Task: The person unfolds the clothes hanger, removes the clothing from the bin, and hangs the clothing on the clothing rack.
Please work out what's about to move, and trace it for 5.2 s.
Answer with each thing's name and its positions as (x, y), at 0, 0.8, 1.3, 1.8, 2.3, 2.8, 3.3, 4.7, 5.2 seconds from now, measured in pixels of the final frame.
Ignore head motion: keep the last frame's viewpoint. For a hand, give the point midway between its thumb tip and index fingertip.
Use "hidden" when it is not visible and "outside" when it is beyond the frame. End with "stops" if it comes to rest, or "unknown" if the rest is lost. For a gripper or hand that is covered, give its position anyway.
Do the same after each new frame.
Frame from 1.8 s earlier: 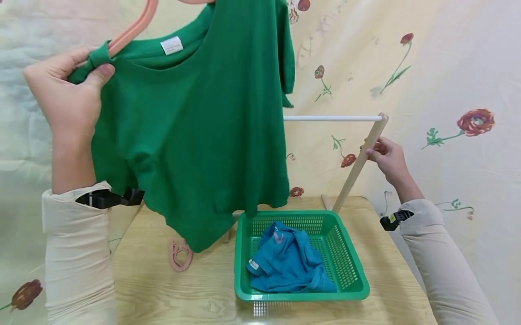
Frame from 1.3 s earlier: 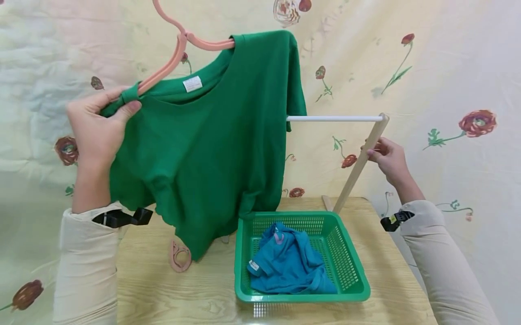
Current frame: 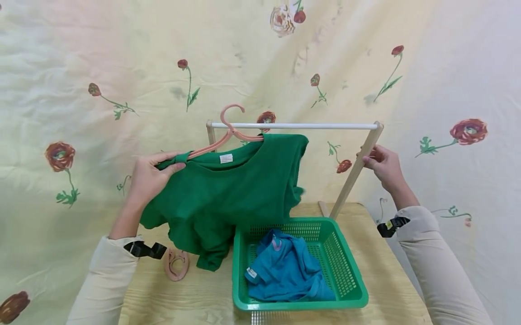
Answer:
green T-shirt: (226, 194) (228, 197) (221, 191) (223, 191) (230, 194) (238, 193) (246, 193) (253, 198) (255, 196)
pink folding hanger: (232, 130) (231, 135) (220, 124) (222, 126) (232, 130) (248, 133) (263, 135) (269, 142) (271, 142)
left hand: (194, 158) (195, 161) (186, 155) (190, 157) (200, 158) (218, 160) (231, 161) (240, 169) (244, 172)

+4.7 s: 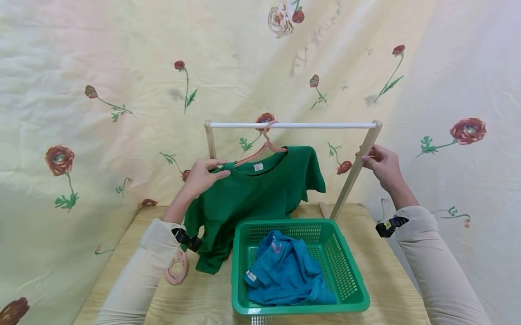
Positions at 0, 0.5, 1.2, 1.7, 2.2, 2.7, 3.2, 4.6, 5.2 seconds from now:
pink folding hanger: (268, 142) (269, 141) (256, 143) stops
left hand: (238, 168) (242, 171) (227, 172) (222, 174) (224, 174) (224, 175) (225, 174) (221, 167) (201, 164)

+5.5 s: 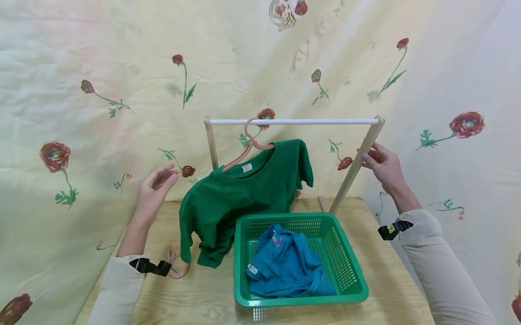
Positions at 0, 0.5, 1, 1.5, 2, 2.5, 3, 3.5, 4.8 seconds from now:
pink folding hanger: (177, 264) (177, 264) (177, 264) (174, 259) (170, 257) (167, 256) (168, 256) (166, 252) (147, 228)
left hand: (183, 169) (177, 204) (181, 240) (184, 253) (179, 257) (178, 256) (179, 255) (176, 254) (157, 228)

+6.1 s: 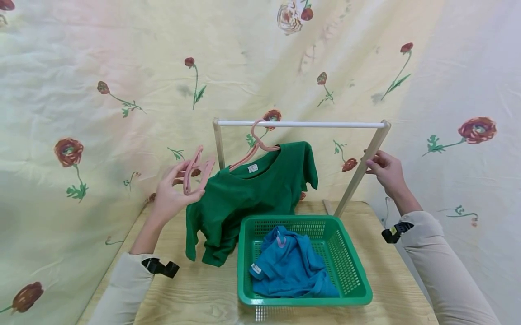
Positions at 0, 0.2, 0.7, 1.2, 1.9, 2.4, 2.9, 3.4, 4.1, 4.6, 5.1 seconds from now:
pink folding hanger: (196, 173) (210, 173) (236, 178) (252, 189) (260, 198) (261, 198) (265, 197) (265, 195) (268, 195) (274, 197) (272, 201)
left hand: (205, 174) (219, 175) (244, 178) (260, 191) (267, 201) (269, 200) (273, 199) stops
right hand: (373, 156) (373, 155) (373, 155) (373, 155) (374, 153) (382, 151) (352, 161) (301, 190) (286, 198) stops

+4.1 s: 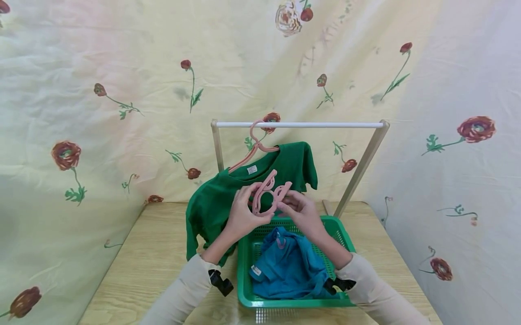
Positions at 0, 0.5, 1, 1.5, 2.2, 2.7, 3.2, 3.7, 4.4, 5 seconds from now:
pink folding hanger: (269, 196) (274, 198) (273, 203) (272, 205) (273, 212) (273, 206) (276, 203) (277, 201) stops
left hand: (276, 198) (275, 195) (273, 198) (272, 203) (268, 202) (262, 201) (263, 203) (262, 203) (263, 206) (264, 209)
right hand: (286, 199) (290, 199) (289, 197) (287, 201) (295, 200) (307, 194) (311, 192) (314, 191) stops

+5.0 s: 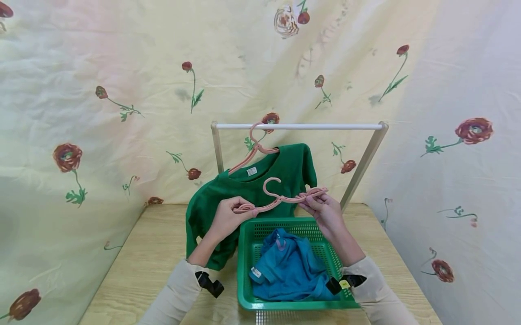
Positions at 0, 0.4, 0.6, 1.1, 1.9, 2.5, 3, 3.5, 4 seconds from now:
pink folding hanger: (278, 199) (279, 196) (279, 194) (278, 192) (276, 188) (273, 186) (270, 192) stops
left hand: (264, 210) (264, 208) (265, 207) (263, 206) (262, 203) (258, 200) (261, 206) stops
right hand: (316, 193) (316, 193) (316, 193) (315, 195) (312, 196) (306, 197) stops

